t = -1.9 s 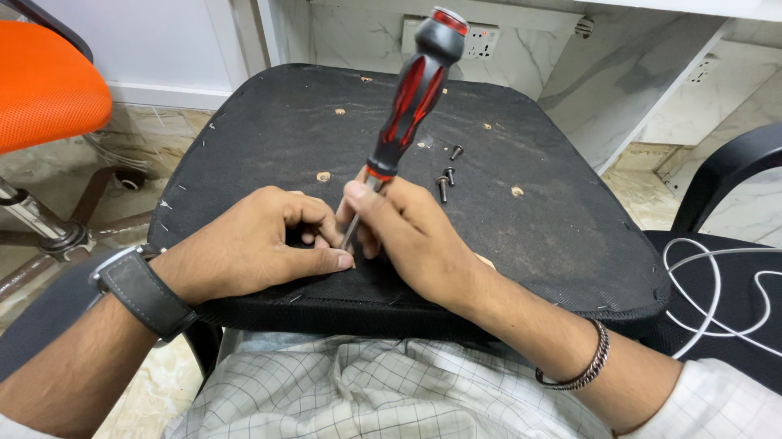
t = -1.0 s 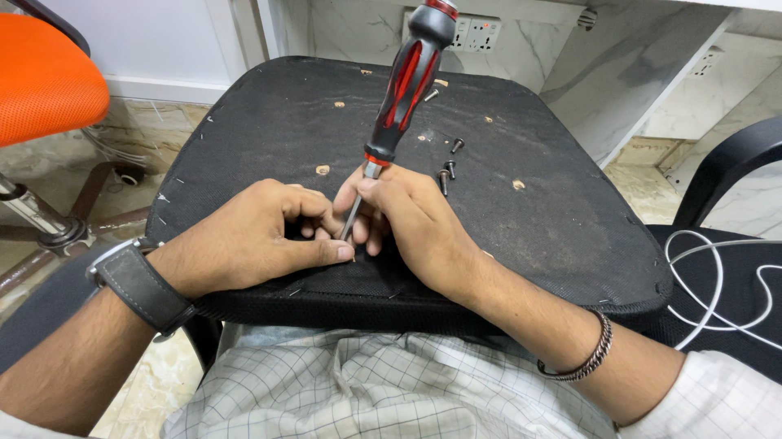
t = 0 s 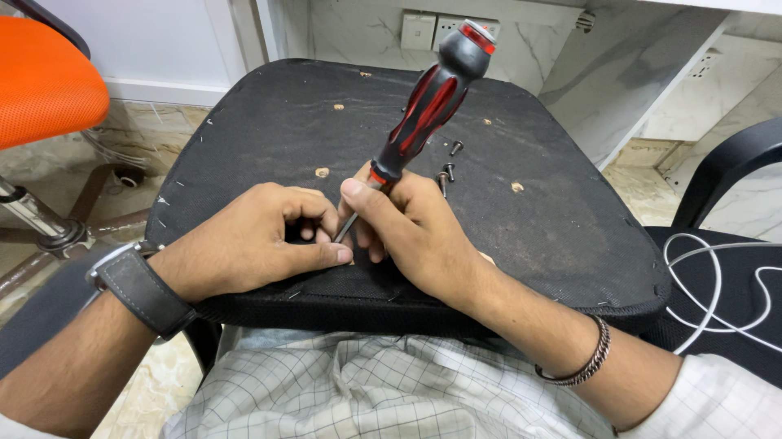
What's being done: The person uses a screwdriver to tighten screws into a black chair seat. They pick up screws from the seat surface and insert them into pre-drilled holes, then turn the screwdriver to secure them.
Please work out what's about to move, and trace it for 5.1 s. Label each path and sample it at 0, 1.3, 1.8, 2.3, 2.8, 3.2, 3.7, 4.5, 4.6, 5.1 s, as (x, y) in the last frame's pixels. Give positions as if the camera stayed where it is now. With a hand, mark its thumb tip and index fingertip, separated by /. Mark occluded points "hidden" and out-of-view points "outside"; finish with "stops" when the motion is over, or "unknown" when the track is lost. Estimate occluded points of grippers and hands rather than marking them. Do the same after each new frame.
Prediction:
red and black screwdriver: (412, 134) (617, 202) (571, 201) (531, 179) (567, 146) (600, 162) (599, 185) (554, 93) (560, 93) (502, 110)
black chair seat: (403, 185) (403, 185) (403, 185) (383, 198) (394, 189) (391, 185) (384, 208) (374, 210) stops
long screw with rusty head: (442, 182) (442, 182) (442, 182) (442, 182) (442, 182) (442, 182) (442, 182) (364, 160) (328, 153) (345, 214)
left hand: (347, 257)/(324, 257) (393, 241)/(379, 209) (396, 242)/(386, 209) (347, 271)/(323, 225) (270, 186)/(264, 175) (218, 140)/(159, 132) (213, 134)/(162, 100) (358, 163)/(357, 187) (330, 160)/(337, 185) (353, 234)/(354, 227)
right hand: (352, 184)/(349, 219) (550, 150)/(560, 163) (589, 160)/(595, 174) (539, 196)/(543, 182) (553, 164)/(581, 146) (572, 172)/(588, 165) (572, 198)/(590, 201) (535, 108)/(530, 139) (542, 103)/(533, 137) (463, 119)/(475, 136)

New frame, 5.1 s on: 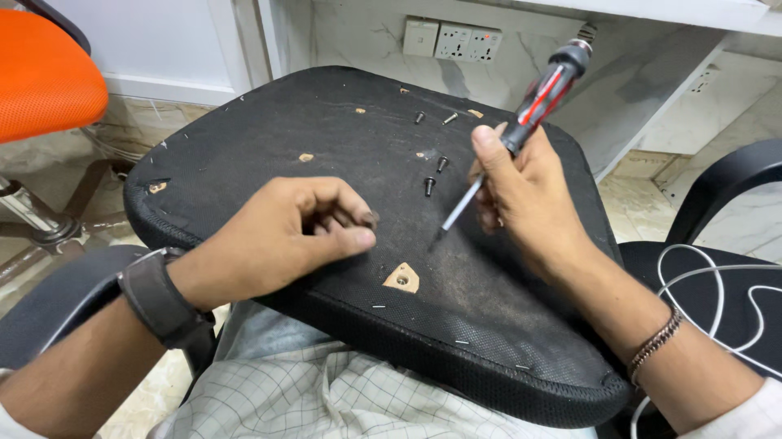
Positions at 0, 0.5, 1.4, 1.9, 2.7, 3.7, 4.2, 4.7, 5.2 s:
red and black screwdriver: (523, 128) (538, 140) (534, 157) (551, 159) (536, 154) (497, 148) (518, 158) (517, 151) (512, 153)
long screw with rusty head: (370, 219) (409, 255) (415, 265) (410, 263) (419, 270) (413, 270) (410, 270) (412, 276) (413, 269)
left hand: (368, 239)/(369, 233) (403, 283)/(395, 271) (410, 292)/(396, 282) (410, 292)/(397, 278) (411, 293)/(405, 282) (415, 280)/(408, 288) (412, 293)/(405, 285) (387, 297)/(377, 272) (282, 272)/(249, 286)
right hand: (481, 134)/(490, 150) (484, 145)/(493, 151) (485, 171)/(489, 167) (494, 175)/(498, 165) (484, 167)/(490, 168) (452, 203)/(425, 204) (443, 225)/(429, 233) (444, 216)/(430, 223) (442, 213)/(429, 225)

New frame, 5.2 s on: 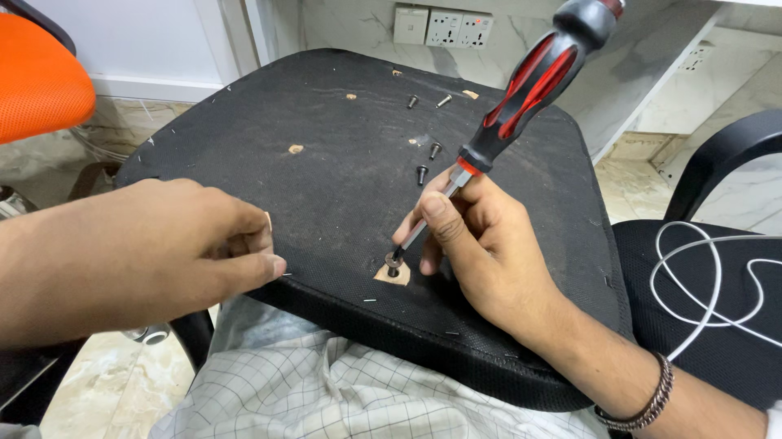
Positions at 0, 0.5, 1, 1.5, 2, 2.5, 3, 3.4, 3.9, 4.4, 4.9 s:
red and black screwdriver: (501, 128) (494, 125) (493, 122) (509, 124) (505, 128) (495, 128) (511, 123) (495, 119) (456, 119) (469, 120) (464, 121)
left hand: (264, 268)/(231, 285) (411, 286)/(395, 277) (403, 279)/(393, 264) (397, 276)/(375, 271) (398, 277)/(393, 268) (395, 282)/(387, 269) (402, 273)/(391, 267) (401, 276)/(386, 269) (402, 280)/(392, 265) (399, 276)/(389, 265) (399, 275)/(386, 267)
right hand: (430, 197)/(418, 210) (430, 203)/(424, 208) (427, 208)/(400, 219) (428, 204)/(415, 216) (431, 203)/(413, 216) (427, 204)/(415, 215) (439, 200)/(407, 208) (417, 211)/(413, 221) (414, 216)/(414, 230) (429, 202)/(405, 213) (432, 205)/(402, 206)

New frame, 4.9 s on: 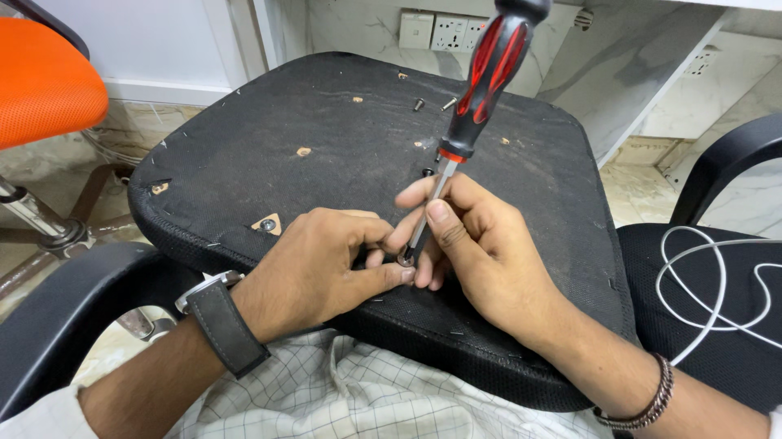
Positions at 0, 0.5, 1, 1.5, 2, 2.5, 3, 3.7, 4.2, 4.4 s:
red and black screwdriver: (468, 122) (491, 122) (483, 126) (489, 126) (494, 121) (492, 125) (495, 124) (490, 124) (495, 131) (486, 126)
right hand: (437, 205)/(407, 206) (441, 200)/(411, 210) (427, 205)/(421, 219) (425, 216)/(411, 216) (434, 213)/(406, 208) (439, 201)/(415, 198) (428, 207)/(417, 213) (431, 208)/(417, 199) (423, 217)/(417, 215) (436, 213)/(407, 207)

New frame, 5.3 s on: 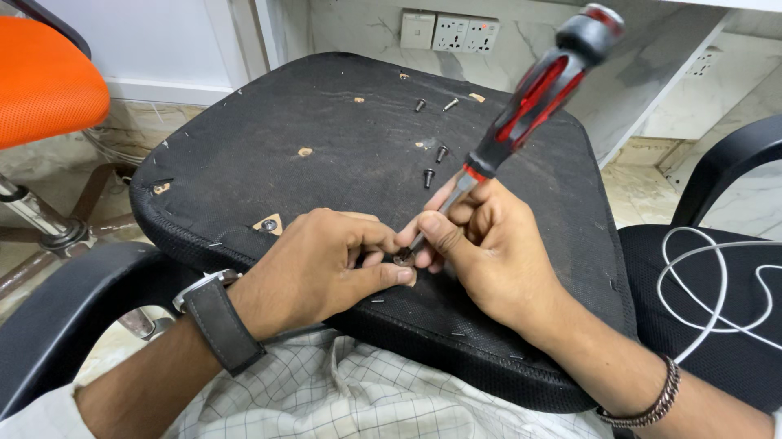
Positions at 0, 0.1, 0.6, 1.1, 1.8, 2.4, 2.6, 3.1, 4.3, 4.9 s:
red and black screwdriver: (507, 132) (503, 131) (496, 126) (492, 127) (493, 130) (480, 124) (475, 128) (489, 127) stops
right hand: (427, 214)/(427, 209) (420, 221)/(425, 213) (425, 216)/(399, 203) (415, 215)/(420, 223) (417, 224)/(413, 228) (418, 218)/(424, 226) (428, 212)/(411, 209) (433, 207)/(418, 211) (443, 202)/(412, 201) (435, 208)/(408, 214)

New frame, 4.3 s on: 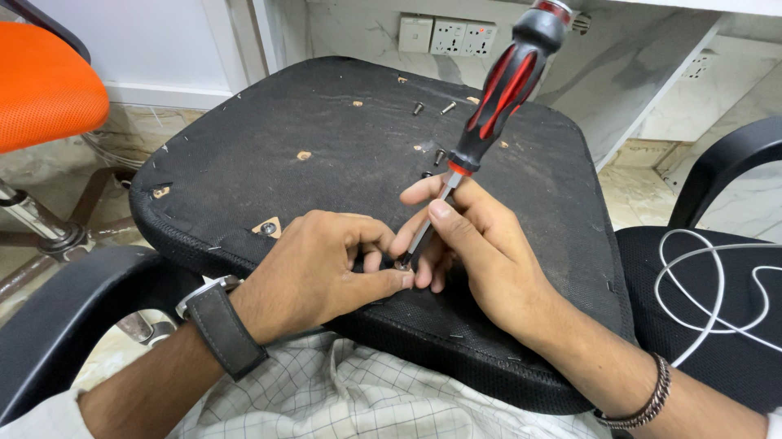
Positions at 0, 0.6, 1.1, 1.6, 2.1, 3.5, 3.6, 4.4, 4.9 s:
red and black screwdriver: (484, 128) (489, 127) (496, 135) (467, 128) (484, 134) (498, 139) (471, 130) stops
left hand: (402, 279)/(389, 273) (404, 279)/(400, 261) (405, 281)/(400, 258) (407, 280)/(400, 258) (405, 279)/(401, 259) (407, 279)/(395, 268) stops
right hand: (441, 203)/(410, 202) (432, 209)/(406, 214) (417, 223)/(415, 225) (421, 211)/(409, 223) (440, 195)/(410, 202) (450, 205)/(410, 225) (436, 206)/(408, 226) (436, 206)/(406, 206) (427, 211)/(412, 202)

